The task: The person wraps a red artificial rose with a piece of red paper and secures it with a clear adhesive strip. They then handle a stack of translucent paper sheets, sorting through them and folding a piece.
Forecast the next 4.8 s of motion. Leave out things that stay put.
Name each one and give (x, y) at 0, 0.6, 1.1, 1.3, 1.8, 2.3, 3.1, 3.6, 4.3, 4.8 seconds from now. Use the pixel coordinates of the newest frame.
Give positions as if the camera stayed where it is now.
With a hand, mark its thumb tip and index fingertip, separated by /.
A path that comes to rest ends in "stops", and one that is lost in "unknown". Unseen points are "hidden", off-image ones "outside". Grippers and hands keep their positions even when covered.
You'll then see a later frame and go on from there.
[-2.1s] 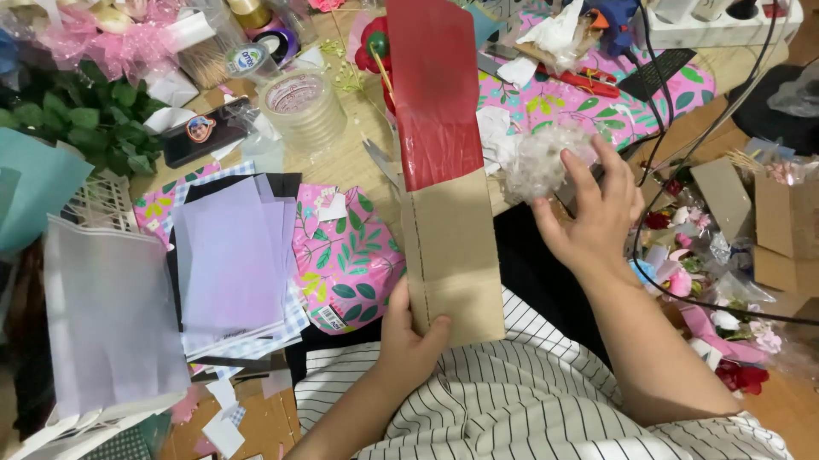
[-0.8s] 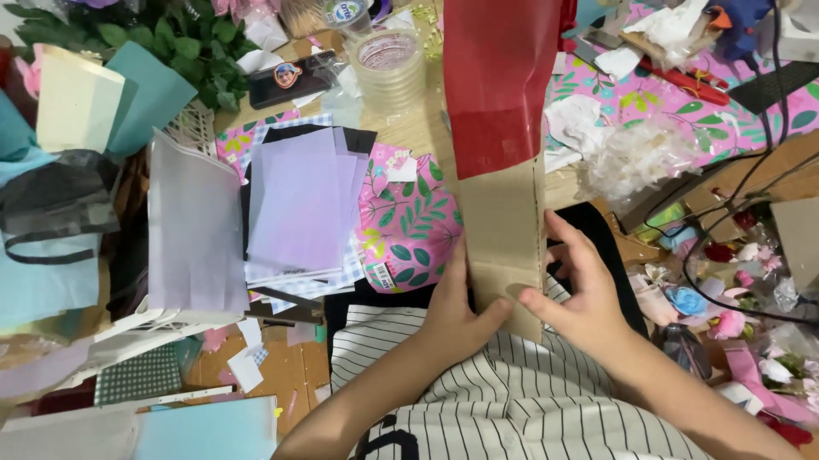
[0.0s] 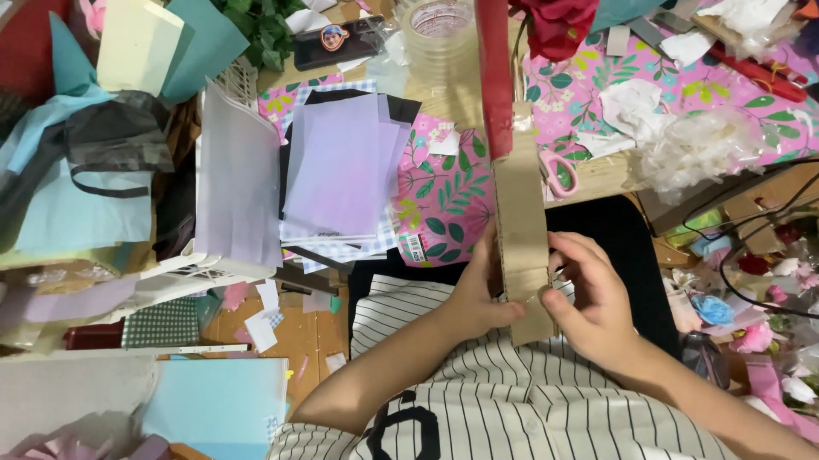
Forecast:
cardboard holder with red roses: (522, 230) (511, 224) (511, 240) (523, 227) (537, 218) (552, 242) (570, 251) (569, 259) (557, 260) (556, 256)
red paper sheet: (494, 74) (476, 91) (501, 100) (533, 84) (572, 80) (589, 113) (639, 119) (605, 123) (577, 119) (604, 120)
left hand: (533, 319)/(504, 208) (519, 295)/(500, 211) (497, 321)/(526, 246) (477, 316)/(538, 249) (463, 277)/(544, 246) (523, 334)/(538, 245) (528, 297)/(503, 232) (536, 304)/(515, 238) (516, 287)/(518, 228) (519, 296)/(505, 230)
right hand: (543, 291)/(553, 235) (537, 289)/(536, 268) (549, 312)/(552, 278) (531, 306)/(537, 263) (558, 272)/(554, 216) (573, 274)/(571, 203) (617, 254)/(601, 204) (658, 247)/(583, 215) (644, 262)/(579, 200) (620, 245)/(599, 183)

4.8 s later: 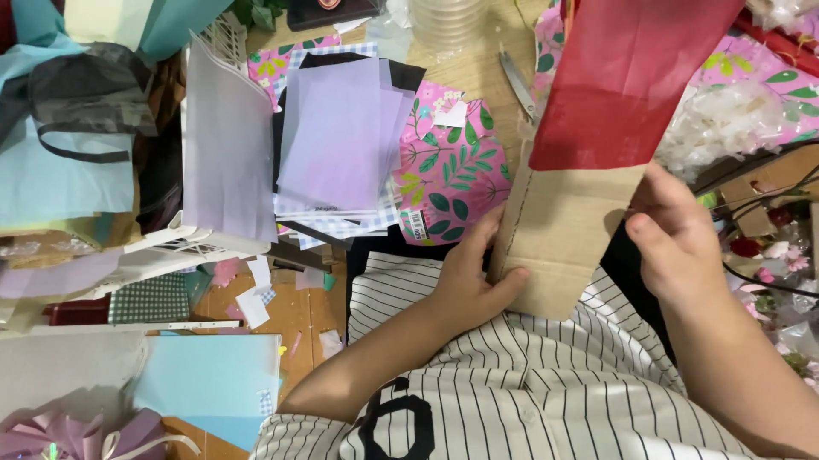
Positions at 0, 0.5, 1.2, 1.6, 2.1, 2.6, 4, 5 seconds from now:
cardboard holder with red roses: (563, 230) (551, 228) (534, 219) (545, 201) (540, 189) (521, 177) (518, 169) (520, 198)
red paper sheet: (624, 83) (601, 90) (609, 90) (598, 44) (560, 21) (532, 11) (471, 16) (473, 57)
left hand: (523, 271)/(510, 203) (524, 264)/(497, 199) (532, 188)/(508, 153) (527, 142)/(522, 134) (500, 129)/(495, 111) (517, 150)/(477, 92) (467, 129)/(455, 84) (495, 159)/(490, 125)
right hand: (634, 219)/(612, 153) (568, 214)/(581, 153) (560, 199)/(579, 144) (579, 164)/(585, 128) (559, 155)/(577, 109) (529, 157)/(580, 78) (545, 190)/(548, 127) (517, 225)/(528, 165)

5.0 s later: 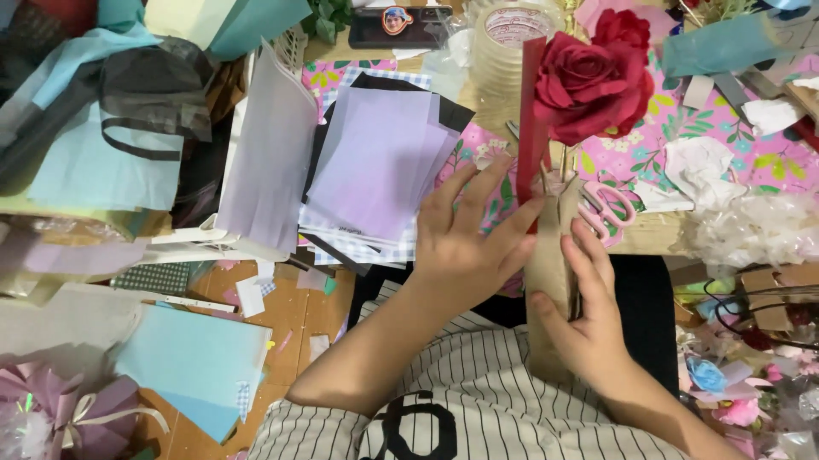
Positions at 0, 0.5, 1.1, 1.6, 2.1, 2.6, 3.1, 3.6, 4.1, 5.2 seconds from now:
cardboard holder with red roses: (550, 268) (549, 268) (570, 264) (553, 260) (555, 270) (556, 264) (554, 259) (558, 251) (556, 252) (574, 250)
red paper sheet: (530, 121) (529, 146) (523, 123) (512, 146) (545, 142) (544, 137) (513, 143) (514, 167) (509, 175) (479, 135)
frosted translucent sheets: (266, 160) (266, 160) (266, 160) (266, 160) (266, 160) (296, 149) (338, 151) (359, 172) stops
left hand: (538, 233)/(539, 198) (518, 232)/(517, 233) (507, 219)/(501, 216) (541, 223)/(539, 227) (546, 223)/(578, 232) (543, 208)/(577, 210) (543, 211)/(557, 225) (538, 223)/(548, 233) (532, 226)/(536, 231) (487, 217)/(496, 220)
right hand: (541, 293)/(565, 239) (537, 295)/(558, 242) (565, 294)/(608, 228) (552, 287)/(610, 225) (562, 284)/(601, 229) (561, 284)/(595, 234) (562, 278)/(583, 228) (571, 274)/(591, 236) (573, 277)/(595, 238) (605, 264)/(610, 232)

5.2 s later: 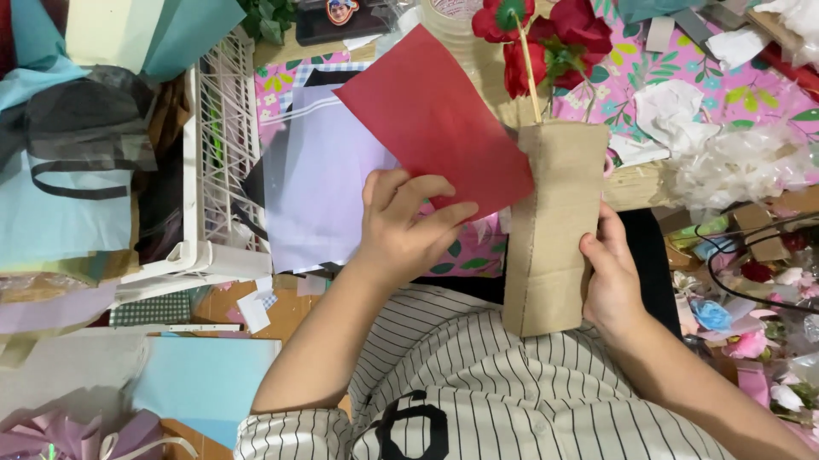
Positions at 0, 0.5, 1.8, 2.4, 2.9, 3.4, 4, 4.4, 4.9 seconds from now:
cardboard holder with red roses: (555, 224) (566, 230) (532, 192) (537, 169) stops
red paper sheet: (435, 125) (440, 128) (381, 152) (456, 247) (540, 309) (533, 324) (546, 329) (538, 330) (607, 330)
left hand: (458, 208)/(468, 209) (455, 211)/(463, 212) (387, 220)/(402, 217) (482, 294)/(492, 289) (532, 317)/(525, 309) (530, 280)/(526, 276) (559, 278)/(559, 267) (591, 283)/(578, 280) (633, 266)/(615, 273)
right hand: (590, 232)/(591, 198) (601, 236)/(594, 200) (540, 231)/(578, 168) (569, 332)/(586, 276) (561, 311)/(546, 301) (561, 297)/(551, 285) (574, 265)/(576, 261) (619, 300)/(610, 292) (682, 313)/(676, 308)

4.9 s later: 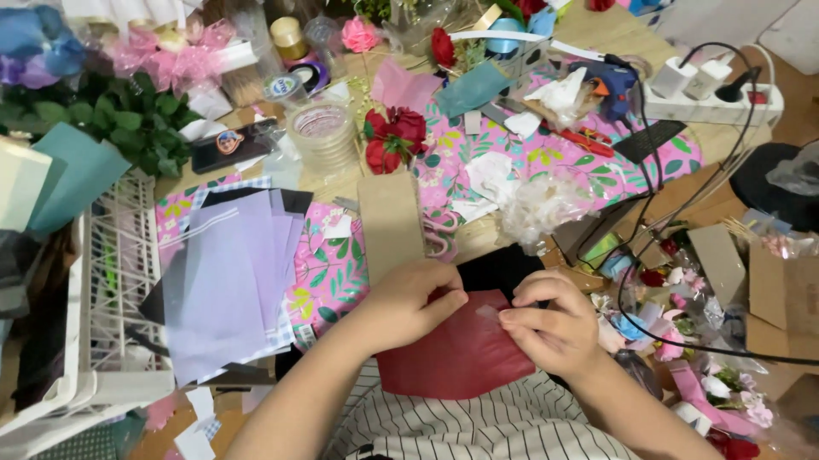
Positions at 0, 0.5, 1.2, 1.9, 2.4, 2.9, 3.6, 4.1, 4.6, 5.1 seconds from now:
red paper sheet: (461, 351) (435, 316) (461, 312) (372, 331) (350, 354) (354, 419) (359, 375) (419, 338) (464, 302) (450, 295)
left hand: (463, 293)/(459, 301) (435, 270)/(427, 283) (459, 277)/(457, 278) (347, 294)/(360, 290) (338, 366)/(357, 330) (342, 332)/(335, 368) (301, 308)/(312, 333) (394, 281)/(398, 295) (461, 244)/(461, 257) (429, 242)/(438, 253)
right hand: (506, 321)/(501, 318) (543, 218)/(543, 216) (528, 229)/(518, 217) (430, 288)/(428, 273) (391, 313)/(379, 315) (396, 318)/(392, 313) (444, 353)/(442, 346) (522, 245)/(525, 226) (537, 217)/(558, 168) (530, 210)/(548, 193)

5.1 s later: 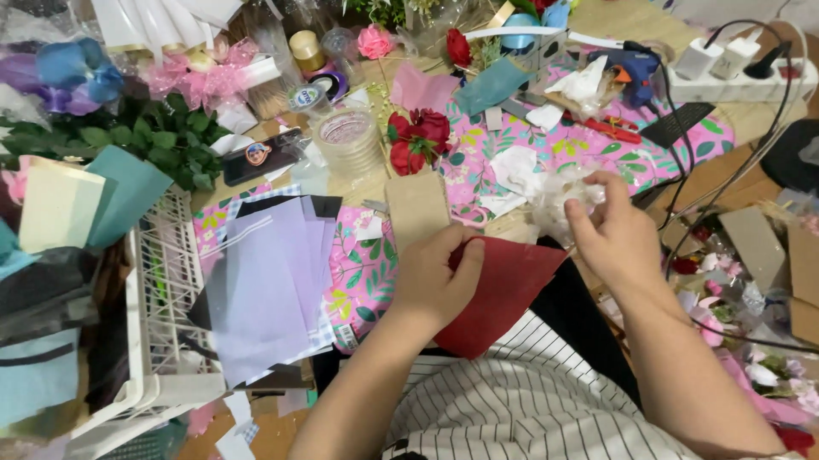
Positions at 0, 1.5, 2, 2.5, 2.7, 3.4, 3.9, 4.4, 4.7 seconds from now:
red paper sheet: (499, 291) (439, 338) (472, 315) (499, 307) (503, 296) (497, 293) (476, 314) (465, 356) (493, 316)
left hand: (476, 239)/(484, 250) (411, 253)/(414, 282) (448, 249)/(444, 275) (485, 254)/(483, 273) (484, 249)/(486, 268) (453, 235)/(462, 247) (408, 238)/(442, 237) (508, 285)/(500, 289) (494, 283)/(492, 286)
right hand: (570, 203)/(588, 185) (476, 270)/(478, 260) (576, 218)/(576, 213) (575, 201)/(601, 204) (565, 204)/(564, 199) (612, 251)/(556, 230) (546, 243)/(545, 247) (517, 270)/(516, 257) (520, 261)/(520, 256)

